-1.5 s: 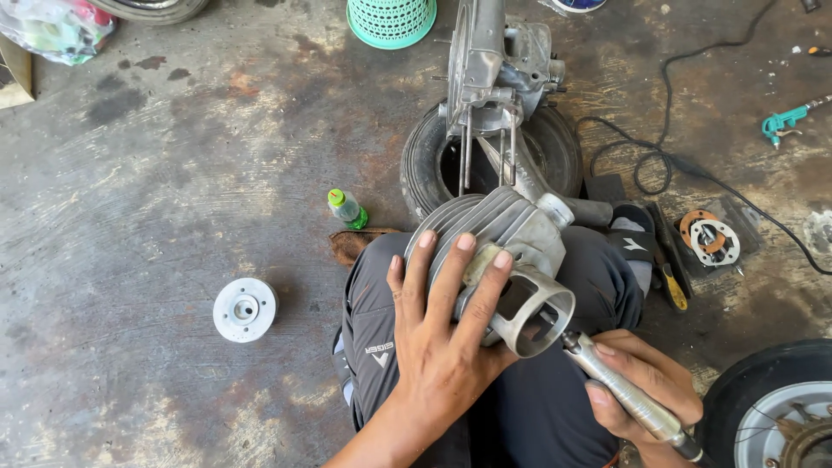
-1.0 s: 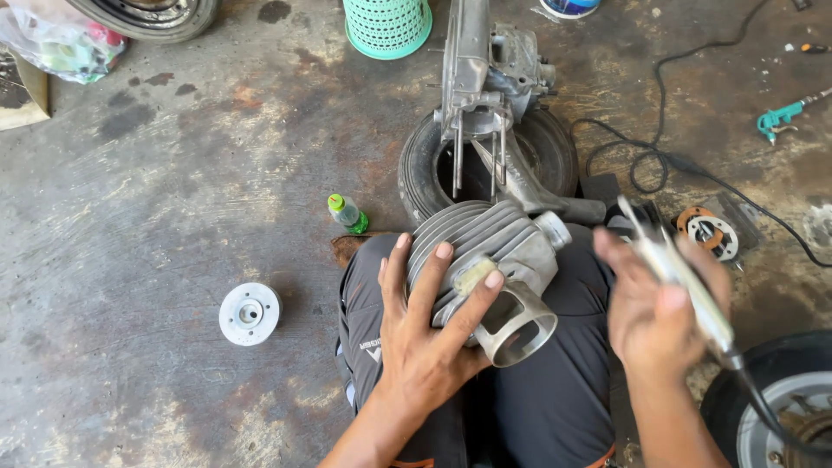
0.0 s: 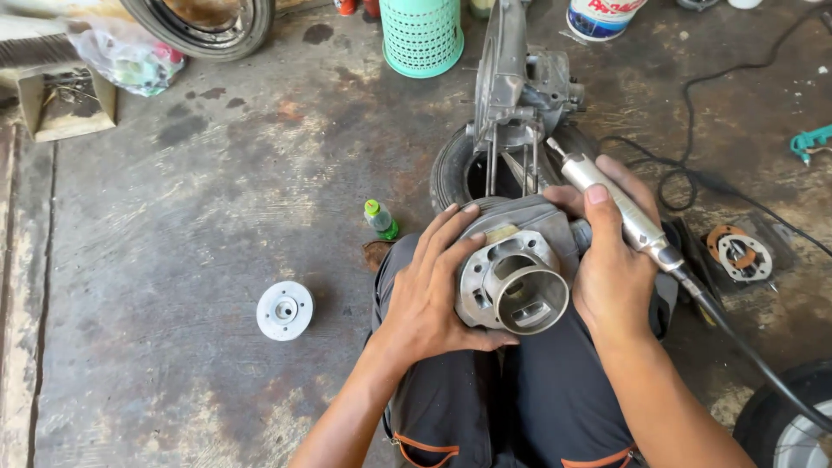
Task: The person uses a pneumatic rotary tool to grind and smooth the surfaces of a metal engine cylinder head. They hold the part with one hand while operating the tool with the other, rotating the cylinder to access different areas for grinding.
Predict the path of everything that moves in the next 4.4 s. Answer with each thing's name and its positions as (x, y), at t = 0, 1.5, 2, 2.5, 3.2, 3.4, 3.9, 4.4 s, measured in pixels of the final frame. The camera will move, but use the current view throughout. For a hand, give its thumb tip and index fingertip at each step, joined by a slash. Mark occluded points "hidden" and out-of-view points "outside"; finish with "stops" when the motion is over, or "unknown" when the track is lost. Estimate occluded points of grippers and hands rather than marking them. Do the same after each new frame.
silver rotary grinder with black hose: (616, 208) (651, 242) (655, 229) (694, 402) (599, 397) (596, 392) (591, 390) (587, 389)
left hand: (519, 338)/(482, 233) (499, 334)/(500, 257) (502, 331)/(477, 237) (508, 330)/(479, 231) (511, 333)/(473, 228) (507, 332)/(472, 225) stops
right hand: (594, 196)/(604, 163) (641, 229)/(646, 194) (647, 214)/(654, 179) (681, 409)/(685, 368) (567, 380)/(584, 358) (565, 374)/(581, 354) (559, 374)/(574, 354) (555, 373)/(573, 352)

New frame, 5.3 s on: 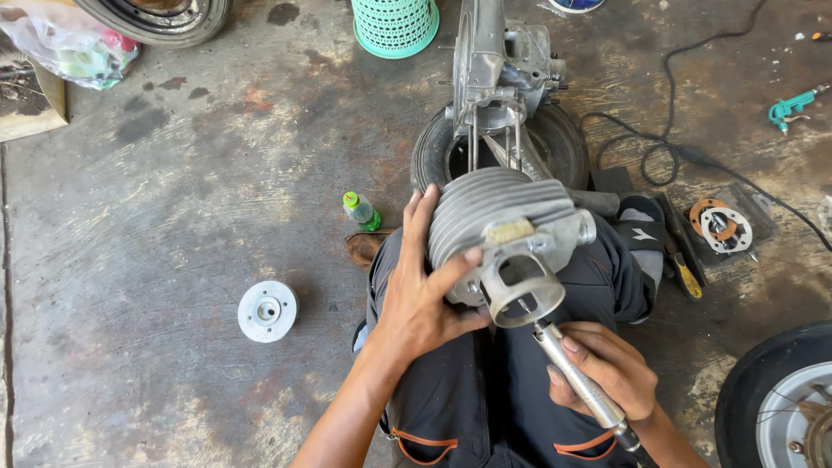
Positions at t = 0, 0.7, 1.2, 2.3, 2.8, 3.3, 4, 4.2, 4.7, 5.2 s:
left hand: (487, 319)/(484, 246) (494, 316)/(481, 230) (500, 315)/(483, 249) stops

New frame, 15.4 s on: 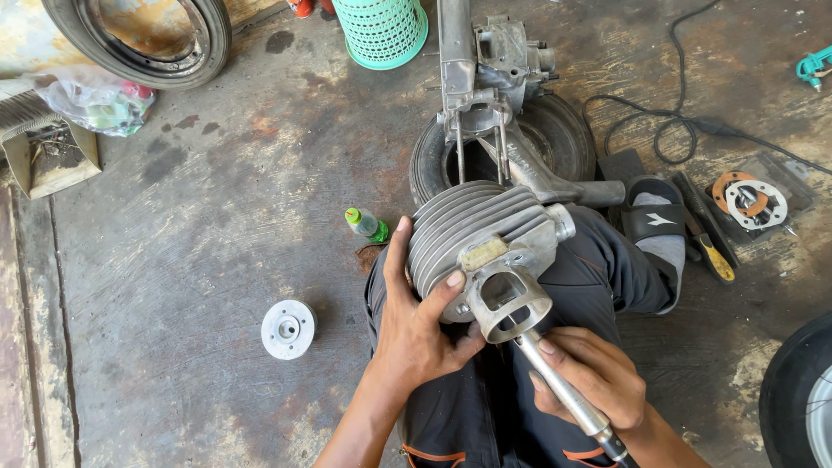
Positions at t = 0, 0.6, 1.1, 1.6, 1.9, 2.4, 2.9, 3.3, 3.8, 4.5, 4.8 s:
silver rotary grinder with black hose: (562, 383) (562, 389) (562, 385) (563, 385) (560, 387) (576, 402) (573, 399) (566, 389) (561, 386) stops
left hand: (480, 323)/(462, 272) (478, 323)/(462, 277) (482, 323)/(464, 275) (482, 322)/(464, 276) (480, 322)/(464, 276) (482, 327)/(470, 295) (483, 335)/(465, 294) (488, 332)/(471, 294) (485, 329)/(473, 288) stops
right hand: (532, 374)/(542, 348) (531, 372)/(540, 350) (528, 371)/(538, 347) (530, 374)/(539, 349) (527, 374)/(537, 349) (546, 394)/(553, 368) (544, 396)/(552, 365) (536, 380)/(547, 354) (532, 376)/(539, 346) stops

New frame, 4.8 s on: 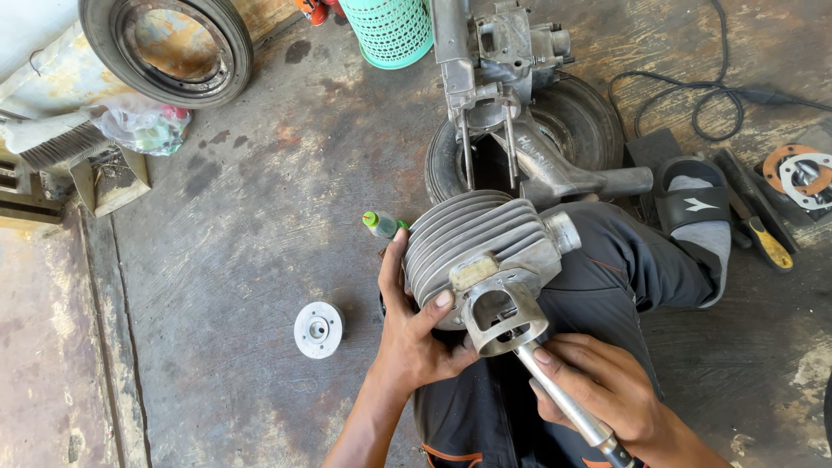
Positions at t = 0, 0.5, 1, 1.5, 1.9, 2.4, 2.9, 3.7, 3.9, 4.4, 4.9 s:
silver rotary grinder with black hose: (563, 394) (562, 393) (562, 394) (569, 407) (559, 400) (558, 400) (556, 399) (556, 398) (557, 398) (557, 396) (562, 418)
left hand: (486, 333)/(453, 292) (490, 332)/(453, 290) (491, 330)/(455, 293) (480, 333)/(457, 294) (483, 330)/(461, 293) (486, 331)/(462, 294) (486, 331)/(459, 296) (487, 331)/(459, 295) (487, 331)/(460, 295) (489, 330)/(460, 294) (477, 337)/(438, 305)
right hand: (535, 381)/(536, 353) (533, 381)/(535, 353) (533, 379)/(535, 354) (536, 398)/(549, 369) (528, 388)/(543, 361) (527, 391)/(541, 361) (525, 390)/(539, 363) (525, 389)/(541, 362) (526, 390)/(540, 360) (526, 388)/(540, 359) (530, 404)/(545, 380)

